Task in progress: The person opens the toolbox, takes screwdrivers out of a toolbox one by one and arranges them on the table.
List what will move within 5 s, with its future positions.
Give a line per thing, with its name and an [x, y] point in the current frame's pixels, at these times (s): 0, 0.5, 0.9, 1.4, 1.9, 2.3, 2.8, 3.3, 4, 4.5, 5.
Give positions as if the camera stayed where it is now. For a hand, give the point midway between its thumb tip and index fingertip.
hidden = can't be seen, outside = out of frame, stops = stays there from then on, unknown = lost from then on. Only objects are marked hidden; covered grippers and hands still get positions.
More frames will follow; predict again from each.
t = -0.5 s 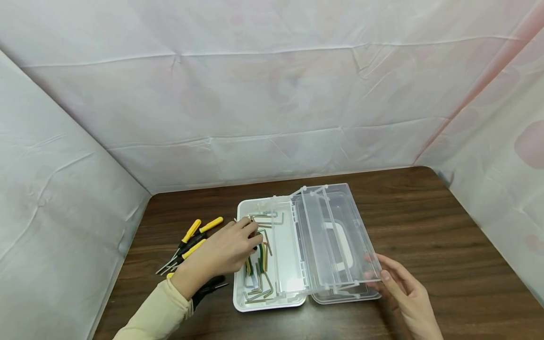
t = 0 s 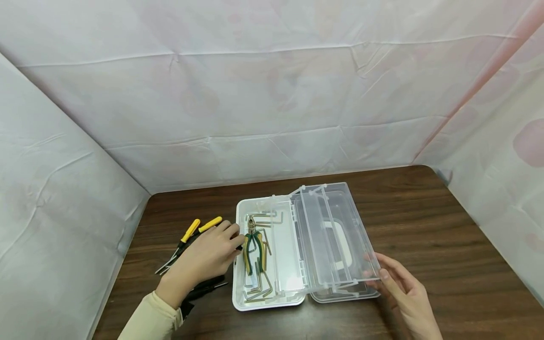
black-handled screwdriver: [239, 248] [225, 251] [214, 254] [208, 253] [207, 252] [208, 249] [209, 247] [205, 250] [197, 253] stops
left hand: [239, 250] [224, 254] [214, 259] [207, 263] [206, 258] [206, 258] [206, 258] [211, 250] [222, 248] [232, 256] [234, 258]
right hand: [378, 265] [378, 266] [378, 266] [378, 265] [378, 266] [378, 266] [377, 266] [378, 266] [380, 265] [381, 266] [390, 267]

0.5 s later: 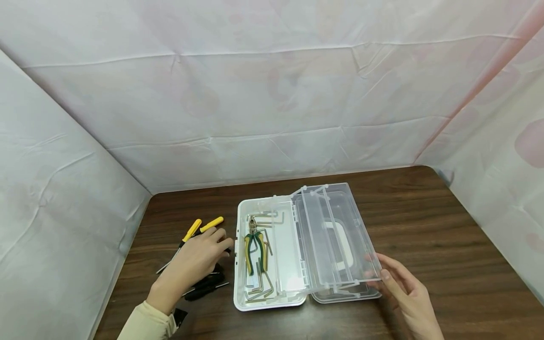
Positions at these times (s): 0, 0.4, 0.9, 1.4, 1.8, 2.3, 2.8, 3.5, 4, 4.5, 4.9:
black-handled screwdriver: [226, 251] [215, 254] [209, 253] [209, 253] [210, 249] [210, 248] [206, 250] [199, 253] stops
left hand: [226, 254] [215, 259] [209, 263] [207, 258] [207, 258] [207, 258] [212, 250] [224, 248] [233, 256] stops
right hand: [379, 266] [379, 266] [379, 266] [379, 266] [379, 266] [379, 266] [380, 266] [381, 266] [383, 266] [392, 267] [389, 274]

